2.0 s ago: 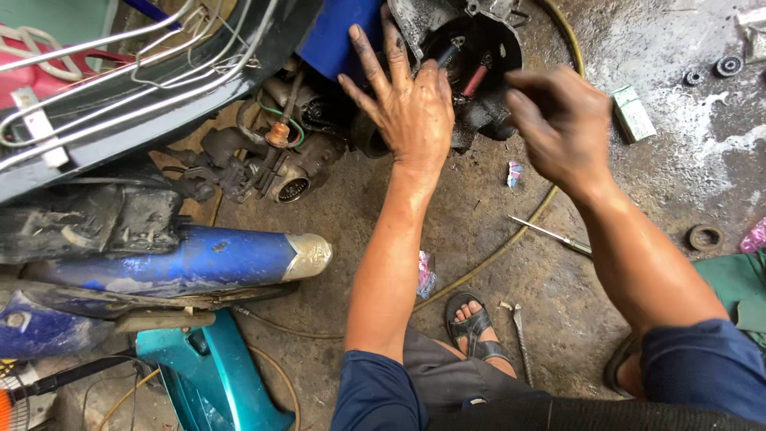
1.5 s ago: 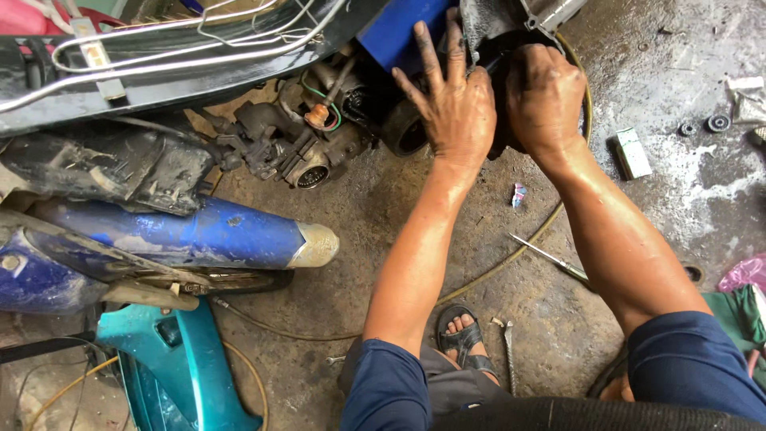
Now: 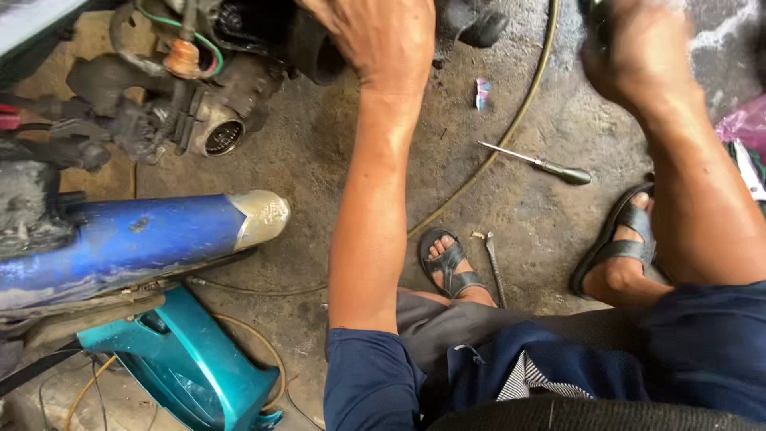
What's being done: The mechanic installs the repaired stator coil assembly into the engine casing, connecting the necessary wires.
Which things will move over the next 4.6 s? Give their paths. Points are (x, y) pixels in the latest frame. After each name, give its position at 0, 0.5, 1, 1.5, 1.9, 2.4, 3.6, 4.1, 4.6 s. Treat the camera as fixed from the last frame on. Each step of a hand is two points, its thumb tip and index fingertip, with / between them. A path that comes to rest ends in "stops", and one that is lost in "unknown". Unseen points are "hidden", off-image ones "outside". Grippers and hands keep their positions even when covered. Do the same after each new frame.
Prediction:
green-handled screwdriver: (541, 164) (610, 123) outside outside outside outside outside outside outside
left hand: (441, 4)/outside outside outside outside outside outside outside outside outside
right hand: (586, 86)/(597, 52) (638, 130)/(659, 133) (661, 30)/outside outside outside outside outside outside outside

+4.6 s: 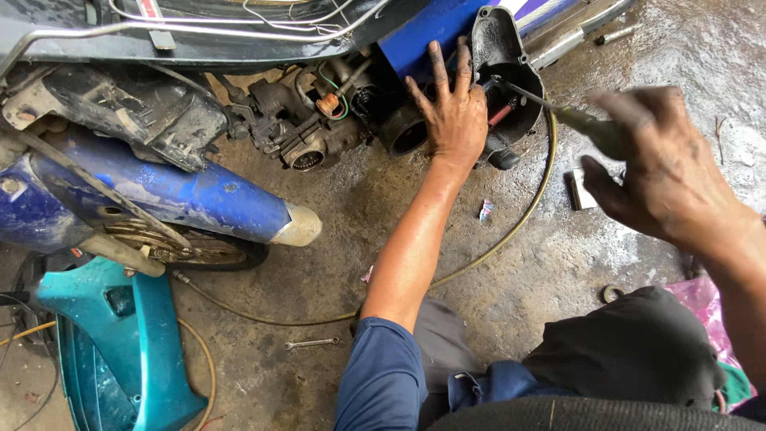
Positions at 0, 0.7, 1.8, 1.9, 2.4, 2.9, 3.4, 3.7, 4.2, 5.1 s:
green-handled screwdriver: (567, 116) (575, 107) (569, 106) (575, 106) (595, 94) (588, 101) (579, 103) (586, 110) (592, 108) (616, 104)
left hand: (483, 98)/(477, 103) (481, 95)/(478, 102) (482, 94)/(479, 99) (483, 93)/(480, 99) (506, 94)/(490, 90) (490, 107)/(485, 92) (545, 109)/(558, 121) (572, 86)/(591, 95) (581, 94)/(592, 107) (603, 92)/(615, 102)
right hand: (593, 151)/(597, 113) (608, 138)/(614, 100) (594, 130)/(596, 100) (593, 123)/(622, 74) (620, 130)/(639, 90) (603, 129)/(614, 86) (616, 113)/(649, 71) (624, 151)/(648, 96) (640, 142)/(665, 114) (655, 129)/(686, 110)

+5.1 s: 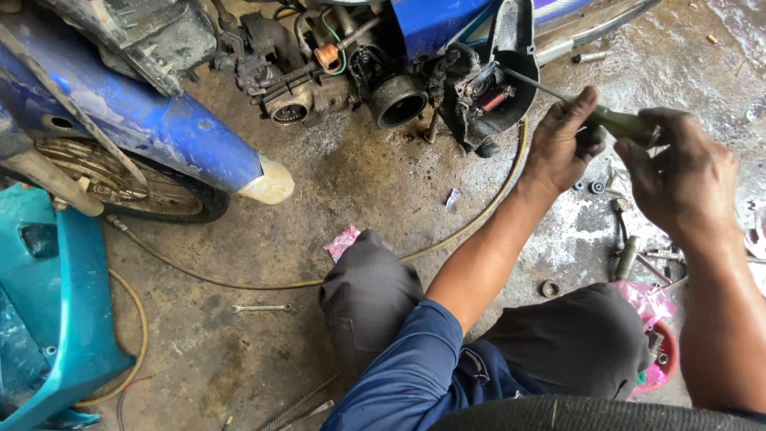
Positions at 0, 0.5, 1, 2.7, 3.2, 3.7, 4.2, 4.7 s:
green-handled screwdriver: (596, 114) (596, 105) (586, 108) hidden (595, 214) (589, 221) (582, 220) (567, 216)
small screw: hidden hidden hidden hidden hidden (510, 149) (500, 142) (487, 129)
left hand: (589, 99)/(595, 111) (588, 93)/(607, 77) (578, 94)/(594, 89) (428, 210)/(422, 210) (472, 217)/(470, 213) (507, 158)/(514, 145) (500, 144)/(505, 135) (491, 141)/(501, 137)
right hand: (625, 142)/(651, 130) (626, 142)/(655, 116) (633, 129)/(640, 144) unknown

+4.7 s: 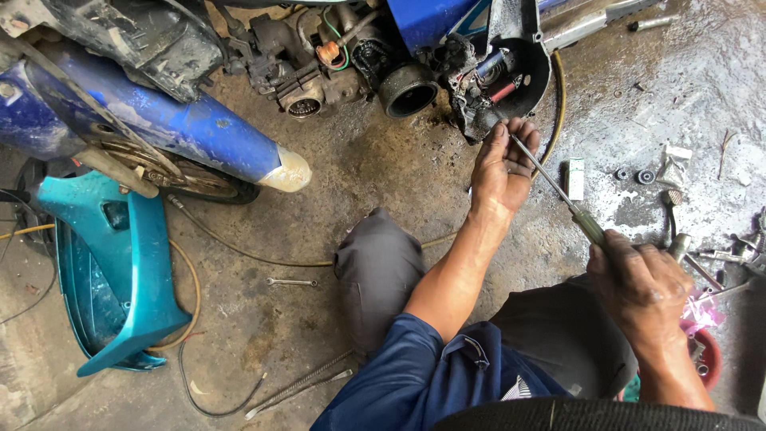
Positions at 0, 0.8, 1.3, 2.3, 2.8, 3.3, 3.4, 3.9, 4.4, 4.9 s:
green-handled screwdriver: (578, 214) (570, 200) (553, 156) (535, 133) (530, 134) (528, 128) (532, 126) (536, 112) (541, 118) (546, 115)
small screw: (499, 119) (491, 103) (481, 84) (474, 82) hidden hidden hidden hidden hidden hidden
left hand: (503, 131)/(515, 127) (496, 118)/(507, 110) (487, 95)/(500, 89) (490, 102)/(506, 91) (500, 103)/(508, 97) (500, 99)/(510, 97) (502, 100)/(512, 98) (503, 96)/(516, 89) (502, 94)/(511, 93) (499, 90)/(510, 88)
right hand: (598, 250)/(609, 240) (594, 236)/(597, 226) (571, 184)/(577, 174) (546, 163)/(548, 139) (549, 179)/(560, 154) (533, 178)/(570, 147) (545, 178)/(577, 137) (570, 139)/(558, 120) (563, 160)/(596, 127) (597, 150)/(623, 131)

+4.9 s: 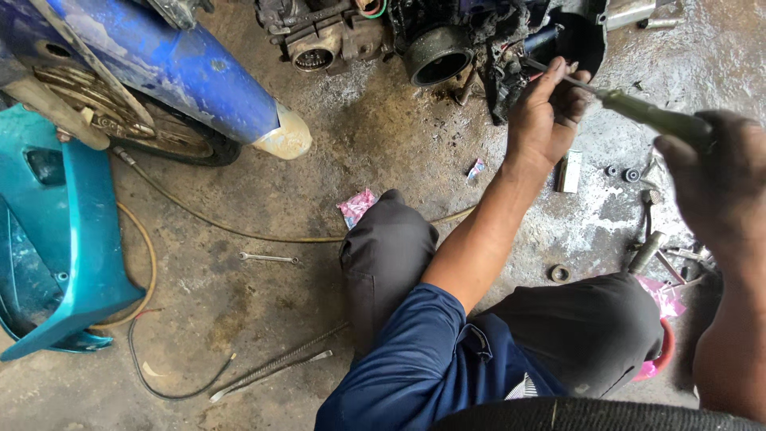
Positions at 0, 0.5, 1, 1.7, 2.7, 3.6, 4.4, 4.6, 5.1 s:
green-handled screwdriver: (612, 101) (581, 126) (583, 119) (597, 114) (584, 119) (585, 126) (588, 115) (587, 125) (594, 119)
left hand: (561, 66)/(571, 66) (556, 94)/(576, 89) (559, 88)/(564, 93) (584, 120)/(609, 107) (570, 113)/(601, 108) (570, 111)/(586, 125) (575, 116)/(612, 99) (572, 107)/(583, 127) (580, 116)/(610, 106)
right hand: (665, 146)/(699, 128) (588, 184)/(654, 209) (594, 181)/(661, 163) (621, 168)/(667, 208) (595, 176)/(651, 185) (595, 184)/(633, 156) (602, 165)/(648, 186) (630, 176)/(625, 143) (601, 166)/(657, 182)

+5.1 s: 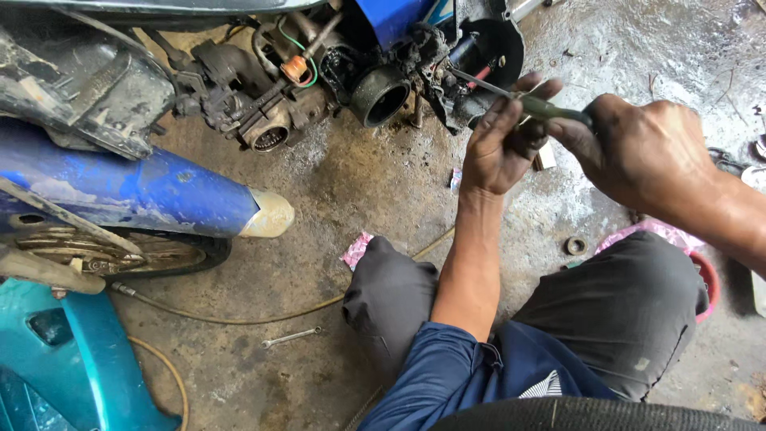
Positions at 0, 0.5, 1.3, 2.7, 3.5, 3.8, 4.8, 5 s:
green-handled screwdriver: (527, 104) (525, 109) (524, 107) (520, 103) (522, 109) (501, 122) (468, 139) (471, 139)
left hand: (514, 106)/(536, 88) (511, 104)/(520, 114) (507, 105)/(539, 91) (502, 103)/(525, 82) (501, 102)/(516, 102) (491, 112)/(506, 102) (457, 129)/(471, 123) (461, 127)/(475, 120)
right hand: (551, 142)/(607, 138) (558, 146)/(566, 112) (548, 149)/(595, 145) (542, 158)/(616, 151) (554, 150)/(559, 112) (568, 104)/(552, 122) (471, 87)/(461, 65) (470, 90)/(459, 66)

